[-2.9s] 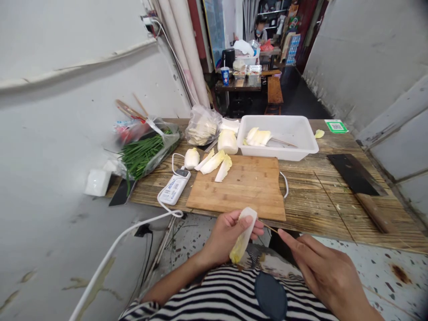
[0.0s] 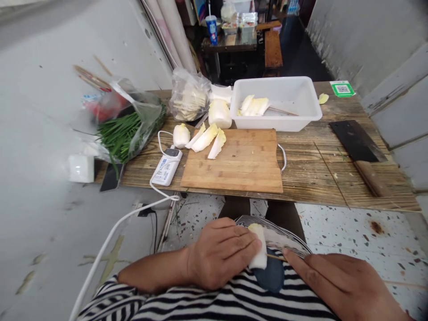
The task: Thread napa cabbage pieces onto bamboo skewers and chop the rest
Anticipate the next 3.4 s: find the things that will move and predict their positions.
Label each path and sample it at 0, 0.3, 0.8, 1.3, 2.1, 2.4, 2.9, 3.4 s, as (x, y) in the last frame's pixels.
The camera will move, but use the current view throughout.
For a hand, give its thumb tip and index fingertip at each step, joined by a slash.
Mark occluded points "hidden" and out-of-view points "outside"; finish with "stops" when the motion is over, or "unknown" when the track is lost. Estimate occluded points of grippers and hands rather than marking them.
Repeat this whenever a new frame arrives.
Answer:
bamboo skewer: (278, 258) (277, 252) (275, 240) (280, 224) (286, 205) (296, 227) (272, 227) (273, 230)
napa cabbage leaf: (257, 246) (259, 243) (263, 232) (275, 236) (284, 208) (287, 222) (286, 234) (286, 235)
napa cabbage leaf: (217, 144) (217, 144) (217, 144) (217, 144) (223, 152) (243, 200) (240, 218) (241, 217)
left hand: (248, 259)/(264, 247) (249, 256)/(265, 245) (256, 238)/(267, 229) (269, 234)/(274, 218) (211, 150)/(213, 148) (244, 194)/(253, 190) (239, 217)/(250, 212) (237, 217)/(248, 212)
right hand: (310, 282)/(283, 252) (310, 275)/(281, 251) (298, 252)/(277, 236) (297, 245)/(280, 240) (310, 225)/(298, 215) (317, 241)/(301, 227) (321, 256)/(294, 233) (326, 257)/(295, 233)

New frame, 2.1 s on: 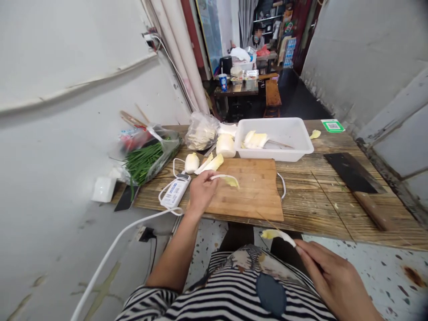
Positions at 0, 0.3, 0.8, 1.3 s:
bamboo skewer: (281, 232) (290, 255) (268, 255) (268, 258)
napa cabbage leaf: (279, 235) (281, 250) (280, 262) (280, 263)
napa cabbage leaf: (226, 179) (240, 224) (237, 241) (239, 241)
left hand: (215, 178)/(217, 176) (240, 219)/(248, 215) (236, 242)/(245, 237) (235, 242)/(244, 237)
right hand: (303, 254)/(292, 243) (309, 271)/(294, 255) (315, 289)/(287, 261) (320, 290)/(288, 261)

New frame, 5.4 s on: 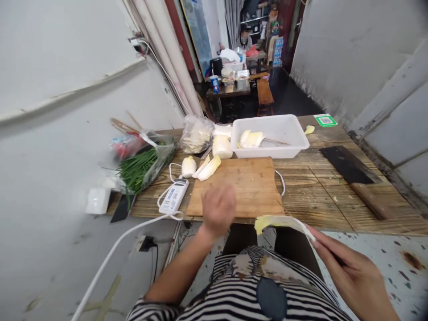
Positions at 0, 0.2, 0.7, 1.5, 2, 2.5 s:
bamboo skewer: (309, 237) (306, 238) (302, 235) (301, 237) (299, 254) (296, 264)
napa cabbage leaf: (288, 221) (284, 224) (281, 224) (280, 224) (283, 245) (290, 256)
napa cabbage leaf: (278, 223) (274, 227) (273, 226) (272, 227) (272, 248) (274, 256)
napa cabbage leaf: (210, 169) (210, 169) (216, 169) (211, 170) (247, 227) (247, 238)
left hand: (231, 192)/(228, 180) (208, 171)/(203, 168) (209, 177)/(207, 168) (205, 182)/(206, 176) (244, 222)/(246, 220) (247, 233)/(251, 231)
right hand: (313, 247)/(305, 227) (309, 248)/(302, 228) (308, 247)/(299, 228) (306, 247)/(297, 228) (316, 268)/(295, 243) (326, 281)/(299, 253)

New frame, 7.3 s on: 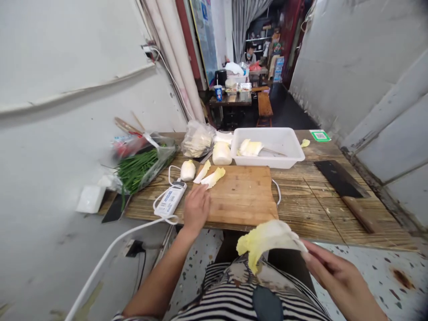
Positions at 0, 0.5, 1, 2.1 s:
bamboo skewer: (302, 248) (294, 232) (292, 234) (298, 277)
napa cabbage leaf: (278, 231) (272, 214) (269, 216) (291, 266)
napa cabbage leaf: (270, 237) (268, 222) (266, 224) (280, 268)
napa cabbage leaf: (264, 244) (269, 231) (267, 233) (272, 273)
napa cabbage leaf: (213, 177) (214, 175) (216, 179) (251, 239)
left hand: (208, 194)/(208, 184) (215, 183)/(209, 179) (206, 184)/(204, 183) (245, 238)/(260, 234)
right hand: (305, 259)/(293, 242) (295, 235)/(296, 244) (293, 240)/(290, 245) (327, 292)/(301, 262)

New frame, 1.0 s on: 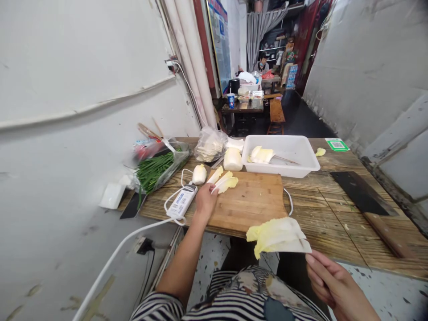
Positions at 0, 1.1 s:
bamboo skewer: (306, 250) (314, 298)
napa cabbage leaf: (281, 227) (305, 285)
napa cabbage leaf: (278, 235) (293, 285)
napa cabbage leaf: (279, 245) (284, 290)
napa cabbage leaf: (227, 185) (264, 250)
left hand: (217, 189)/(215, 188) (256, 248)/(271, 246)
right hand: (307, 256)/(304, 261) (348, 320)/(317, 282)

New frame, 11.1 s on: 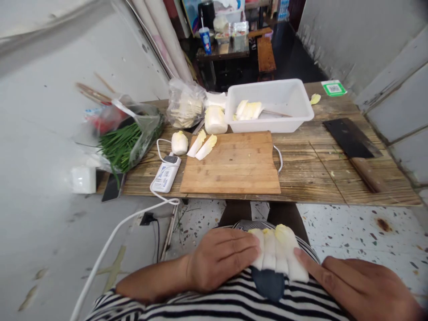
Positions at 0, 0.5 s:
bamboo skewer: (294, 265) (307, 189)
napa cabbage leaf: (291, 252) (283, 163)
napa cabbage leaf: (280, 251) (280, 168)
napa cabbage leaf: (269, 251) (280, 174)
napa cabbage leaf: (257, 249) (279, 180)
left hand: (247, 268)/(263, 253) (235, 214)/(237, 195)
right hand: (330, 276)/(298, 249) (313, 196)/(303, 184)

